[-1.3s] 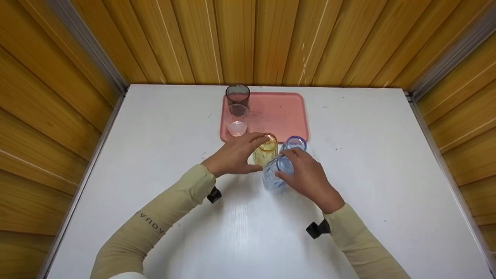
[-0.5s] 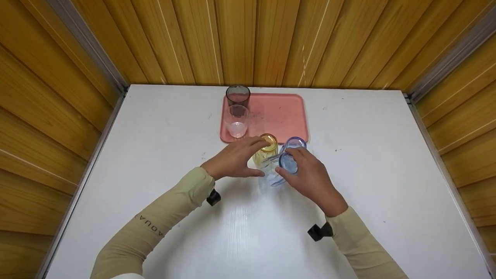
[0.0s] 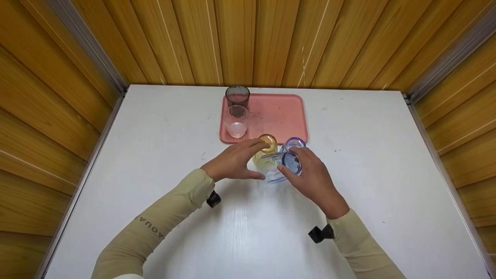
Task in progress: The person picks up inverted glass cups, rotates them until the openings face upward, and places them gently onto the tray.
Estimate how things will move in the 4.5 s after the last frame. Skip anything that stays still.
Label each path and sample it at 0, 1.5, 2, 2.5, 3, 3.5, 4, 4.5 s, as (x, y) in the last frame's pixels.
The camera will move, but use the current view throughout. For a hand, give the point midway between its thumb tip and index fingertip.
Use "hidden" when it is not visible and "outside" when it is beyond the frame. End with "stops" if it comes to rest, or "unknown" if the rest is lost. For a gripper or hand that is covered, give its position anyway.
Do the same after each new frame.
right hand: (288, 161) (296, 157) (296, 158) (296, 159) (294, 160) (287, 164) (281, 169) (276, 175)

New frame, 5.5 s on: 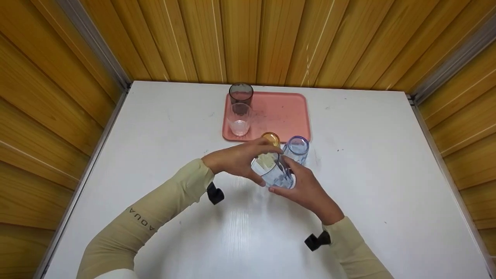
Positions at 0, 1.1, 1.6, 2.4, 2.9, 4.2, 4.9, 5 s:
clear blue glass cup: (274, 170) (275, 166) (275, 167) (276, 166) (275, 164) (271, 152) stops
left hand: (278, 173) (286, 164) (287, 168) (288, 167) (286, 166) (283, 153) stops
right hand: (277, 174) (279, 172) (279, 172) (280, 170) (283, 171) (295, 159) (296, 151) (296, 151)

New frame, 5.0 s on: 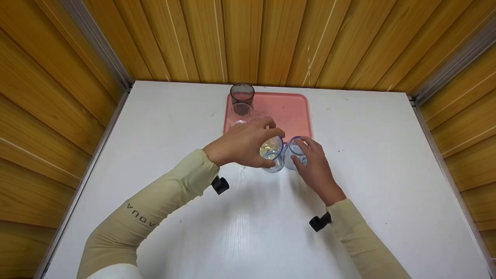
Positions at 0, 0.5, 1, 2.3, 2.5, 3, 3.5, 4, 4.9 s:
clear blue glass cup: (271, 153) (271, 153) (270, 152) (271, 147) (271, 147) (274, 144) (277, 141) (276, 137) hidden
left hand: (284, 154) (284, 154) (283, 153) (284, 149) (284, 148) (288, 146) (290, 143) (290, 138) unknown

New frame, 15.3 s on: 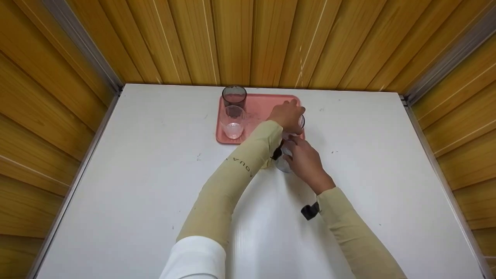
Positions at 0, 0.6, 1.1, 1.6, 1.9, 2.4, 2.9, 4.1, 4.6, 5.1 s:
left hand: (306, 124) (306, 124) (308, 124) (308, 121) (305, 122) (300, 124) (294, 125) (280, 139) (280, 146) (279, 148)

